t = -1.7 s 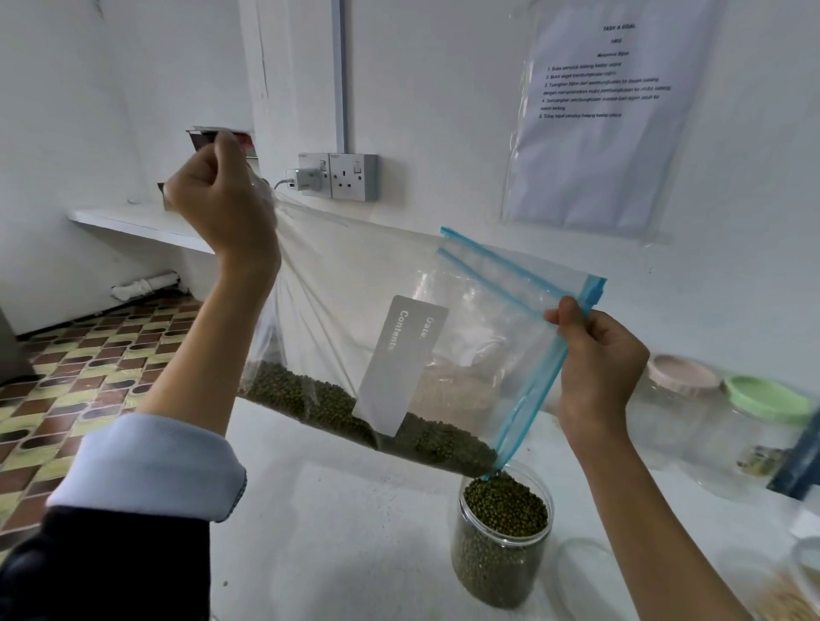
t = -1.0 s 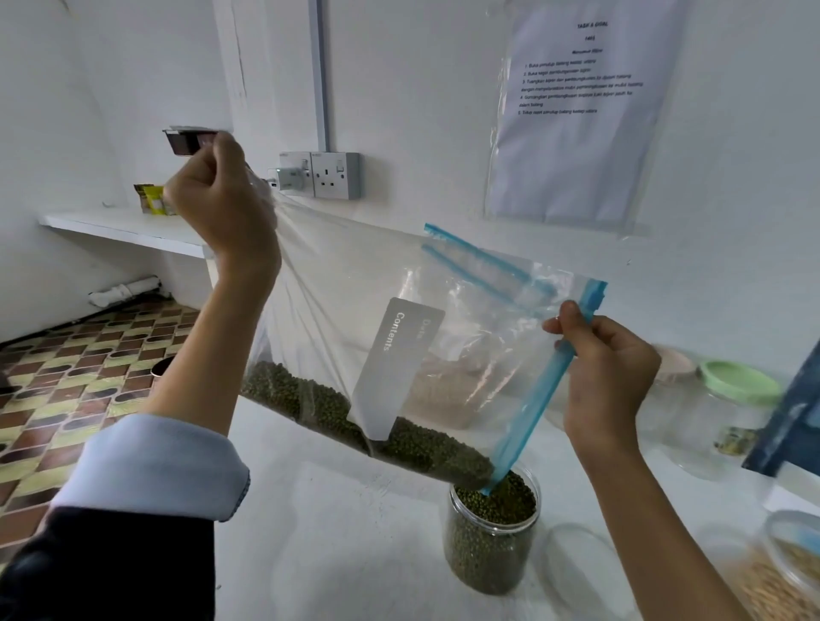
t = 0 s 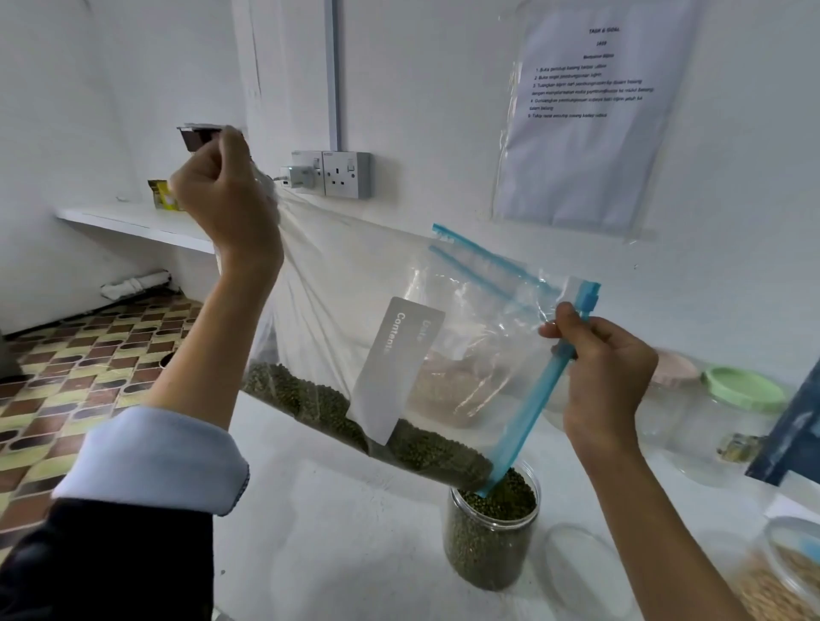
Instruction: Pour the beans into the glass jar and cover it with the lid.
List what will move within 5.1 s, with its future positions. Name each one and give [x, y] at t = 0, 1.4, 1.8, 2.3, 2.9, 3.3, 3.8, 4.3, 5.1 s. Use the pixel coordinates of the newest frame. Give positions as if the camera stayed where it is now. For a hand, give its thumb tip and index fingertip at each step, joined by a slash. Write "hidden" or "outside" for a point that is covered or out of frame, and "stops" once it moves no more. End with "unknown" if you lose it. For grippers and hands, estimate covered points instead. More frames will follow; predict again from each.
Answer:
clear zip bag of green beans: [400, 351] [408, 342] [398, 338] [402, 335] [391, 336] [384, 335] [355, 344] [335, 368] [321, 380]
left hand: [247, 141]/[247, 184] [250, 131]/[241, 178] [243, 129]/[235, 177] [245, 138]/[233, 177] [236, 146]/[226, 184] [231, 139]/[221, 176] [202, 218]/[201, 239] [188, 275]/[204, 296] [205, 300]/[174, 325]
right hand: [568, 298]/[555, 318] [562, 297]/[549, 317] [554, 295]/[540, 316] [558, 292]/[543, 312] [552, 286]/[538, 307] [541, 288]/[530, 310] [495, 269]/[485, 292] [450, 265]/[442, 285] [411, 275]/[411, 293]

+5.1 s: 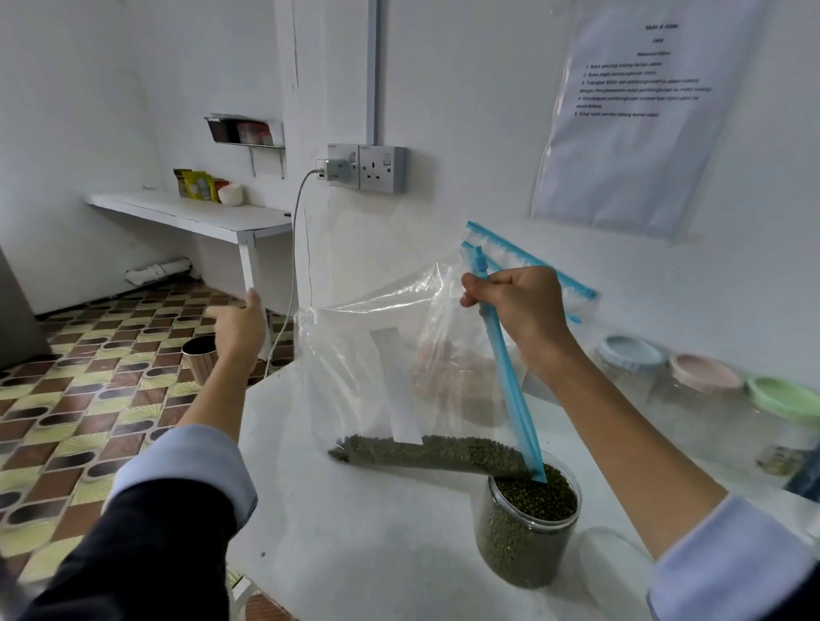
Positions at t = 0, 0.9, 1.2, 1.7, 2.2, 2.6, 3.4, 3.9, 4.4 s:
clear zip bag of green beans: [404, 374] [432, 357] [417, 353] [404, 368] [438, 374] stops
clear round lid: [619, 575] [619, 575] [619, 575] [619, 575] [619, 575] [626, 572] [543, 472] [534, 478] [536, 477]
left hand: [251, 290]/[218, 312] [435, 214]/[438, 226] [347, 196]/[354, 204] [295, 244]/[306, 249] [479, 306]/[487, 325] [547, 439]/[555, 453] [525, 446]/[522, 433] [512, 470]/[532, 480] [491, 434]/[535, 470]
right hand: [463, 272]/[463, 291] [474, 337]/[480, 344] [447, 258]/[468, 256] [449, 265]/[456, 255] [579, 338]/[583, 326] [583, 581]/[593, 500] [564, 518]/[571, 467] [551, 536]/[561, 474] [528, 521]/[558, 450]

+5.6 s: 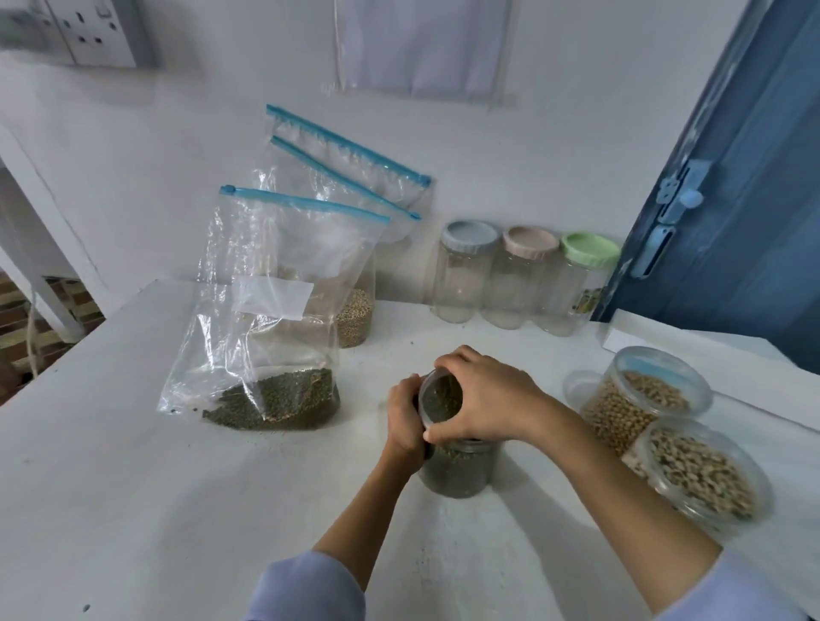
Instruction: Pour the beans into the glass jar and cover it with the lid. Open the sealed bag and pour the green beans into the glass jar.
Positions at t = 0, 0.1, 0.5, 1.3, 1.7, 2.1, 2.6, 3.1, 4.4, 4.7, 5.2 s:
wide clear jar of green beans: [457, 448] [483, 447] [559, 457] [547, 453] stops
clear round lid: [455, 405] [487, 403] [593, 421] [592, 406] stops
clear jar with a label: [575, 289] [575, 289] [575, 289] [578, 292] [593, 301] [542, 343] [435, 375] [415, 386] [415, 385] [414, 373] [414, 374]
green lid: [591, 248] [591, 248] [591, 248] [588, 246] [596, 259] [537, 301] [422, 313] [409, 334] [404, 323] [473, 266] [479, 394]
left hand: [418, 376]/[448, 390] [443, 375]/[470, 390] [526, 386]/[554, 391] [535, 305]/[536, 298] [556, 315]/[543, 302] [564, 351]/[515, 290] [468, 364]/[431, 316] [433, 382]/[398, 318] [433, 384]/[396, 318] [435, 390]/[397, 324] [437, 396]/[404, 322]
right hand: [417, 428]/[427, 358] [446, 428]/[453, 363] [546, 446]/[531, 376] [592, 266]/[593, 240] [594, 274]/[596, 265] [528, 322]/[539, 307] [384, 318]/[415, 289] [358, 290]/[388, 313] [380, 355]/[363, 294] [472, 252]/[474, 229] [470, 385]/[477, 377]

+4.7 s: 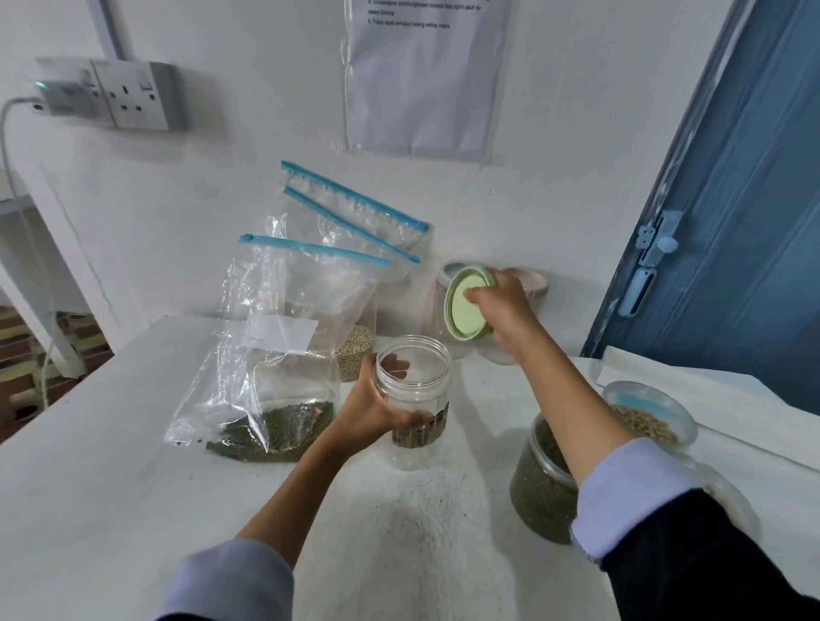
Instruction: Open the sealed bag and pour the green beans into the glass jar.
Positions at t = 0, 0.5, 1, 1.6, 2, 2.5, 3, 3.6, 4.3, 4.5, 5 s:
clear zip bag of green beans: [278, 348] [278, 348] [278, 348] [279, 344] [281, 347] [284, 339] [297, 336] [298, 335] [321, 332] [323, 330] [320, 295]
green lid: [468, 303] [475, 426] [480, 446] stops
left hand: [432, 421]/[397, 358] [434, 425]/[404, 355] [386, 427]/[376, 363] [252, 256]/[243, 252] [239, 244]/[245, 248] [253, 209]/[248, 216] [269, 205]/[271, 205] [225, 350]/[220, 384] [221, 357]/[224, 384] [203, 348]/[217, 362] [201, 321]/[216, 319]
right hand: [466, 291]/[468, 270] [467, 418]/[474, 410] [458, 358]/[460, 357] [362, 246]/[367, 253] [331, 247]/[337, 250] [314, 222]/[319, 218] [260, 198]/[275, 206] [283, 200]/[289, 209] [294, 207]/[304, 211] [292, 187]/[301, 198] [272, 137]/[282, 165]

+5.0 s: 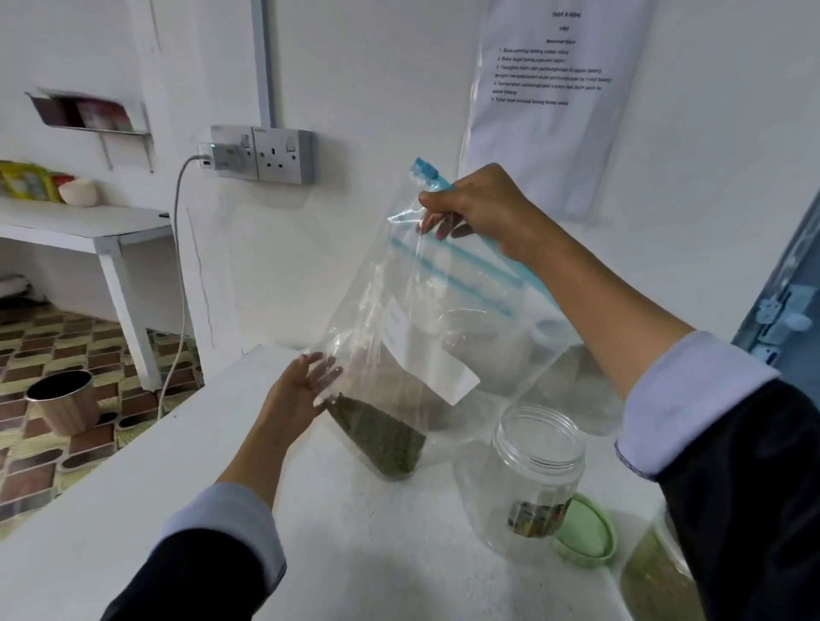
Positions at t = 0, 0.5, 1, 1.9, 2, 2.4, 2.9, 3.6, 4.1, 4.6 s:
clear zip bag of green beans: [436, 343] [432, 295] [420, 262] [435, 276] [438, 274] [449, 276] [463, 281] [472, 267] [473, 265] [478, 265]
left hand: [309, 356]/[323, 356] [284, 248]/[299, 251] [264, 170]/[283, 171] [270, 118]/[288, 121] [270, 119]/[290, 119] [278, 99]/[303, 105] [295, 56]/[313, 93] [306, 13]/[327, 55] outside/[336, 40] outside/[345, 41]
right hand: [422, 198]/[426, 222] [523, 179]/[516, 190] [563, 165]/[556, 180] [616, 200]/[611, 219] [616, 221]/[613, 231] [635, 228]/[628, 240] [651, 234]/[642, 254] [660, 233]/[649, 253] [655, 238]/[639, 255] [655, 239]/[644, 256]

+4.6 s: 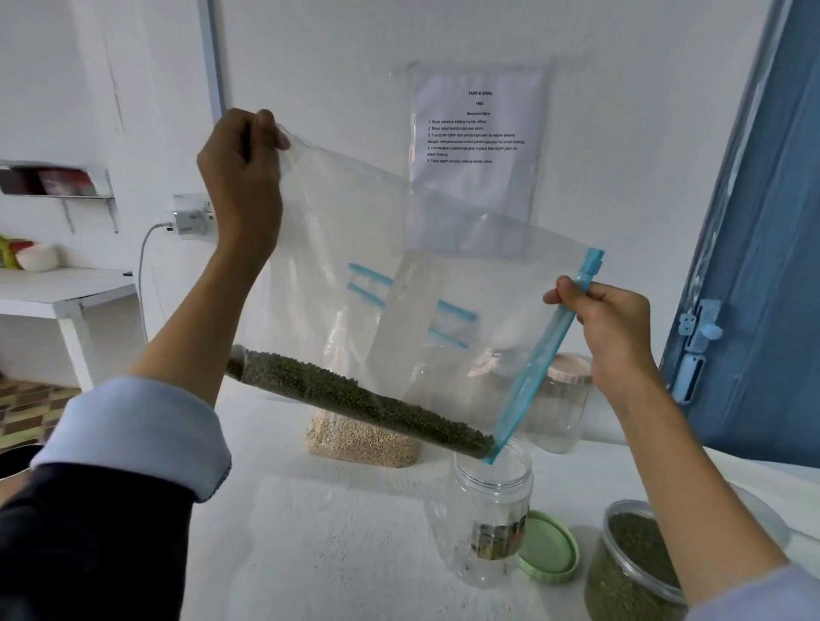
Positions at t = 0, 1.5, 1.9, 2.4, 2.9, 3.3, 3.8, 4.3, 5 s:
clear zip bag of green beans: [404, 312] [390, 315] [388, 307] [390, 313] [389, 319] [392, 316] stops
left hand: [260, 106]/[280, 141] [246, 116]/[268, 152] [239, 109]/[261, 148] [243, 123]/[266, 159] [240, 118]/[264, 158] [245, 112]/[269, 152] [247, 108]/[271, 150] [250, 109]/[279, 151] [254, 113]/[279, 152]
right hand: [557, 276]/[549, 291] [545, 271]/[534, 290] [536, 263]/[522, 283] [539, 271]/[524, 290] [536, 276]/[523, 294] [539, 271]/[524, 290] [536, 269]/[521, 287] stops

